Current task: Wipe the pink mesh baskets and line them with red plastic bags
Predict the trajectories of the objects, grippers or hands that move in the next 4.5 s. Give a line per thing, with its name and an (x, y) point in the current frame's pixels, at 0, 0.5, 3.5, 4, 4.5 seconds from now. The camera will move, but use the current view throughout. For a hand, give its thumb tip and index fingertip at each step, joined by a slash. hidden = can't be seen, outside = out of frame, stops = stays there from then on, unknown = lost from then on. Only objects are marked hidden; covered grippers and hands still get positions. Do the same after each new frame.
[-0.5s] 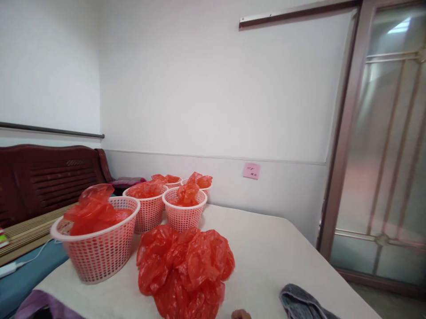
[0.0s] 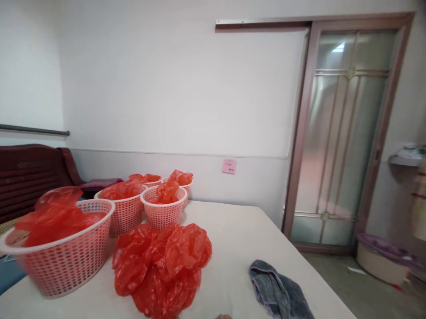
pink mesh basket: (164, 207) (164, 207) (164, 208) (183, 185) (229, 223)
red plastic bag: (167, 192) (167, 192) (167, 198) (192, 180) (233, 207)

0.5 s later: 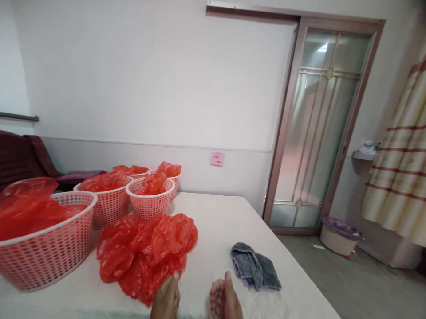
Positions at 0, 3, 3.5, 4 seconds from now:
pink mesh basket: (150, 198) (151, 199) (170, 176) (214, 211)
red plastic bag: (153, 184) (154, 189) (179, 171) (218, 196)
right hand: (228, 271)/(212, 293) (165, 202)/(165, 202) (187, 190)/(190, 188) (227, 213)/(231, 214)

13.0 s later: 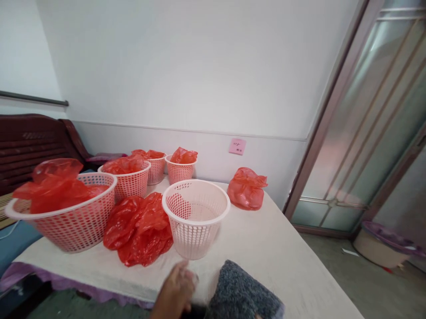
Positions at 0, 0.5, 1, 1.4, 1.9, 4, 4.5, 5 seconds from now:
pink mesh basket: (196, 218) (204, 220) (238, 277) (234, 280) (225, 271) (213, 235) (221, 253) (230, 274)
gray cleaning cloth: (244, 296) (245, 268) (247, 239) (242, 228) (270, 304) hidden (189, 286) (194, 306)
left hand: (194, 272)/(190, 261) (178, 216)/(176, 206) (212, 288)/(212, 253) (202, 282)/(207, 249) (192, 276)/(186, 249) (181, 256)/(176, 247) unknown

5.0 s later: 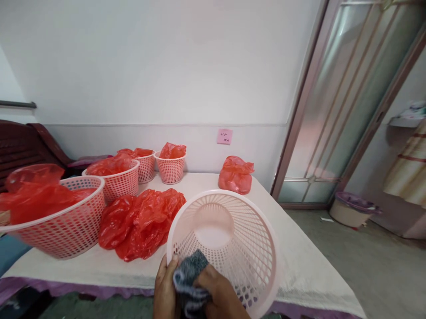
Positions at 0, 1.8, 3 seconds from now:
pink mesh basket: (222, 250) (218, 254) (212, 240)
gray cleaning cloth: (191, 280) (194, 271) (227, 266)
left hand: (178, 253)/(179, 248) (182, 255)/(178, 233) (199, 272)/(192, 260)
right hand: (204, 302)/(192, 297) (204, 292)/(196, 282) (245, 278)/(234, 267)

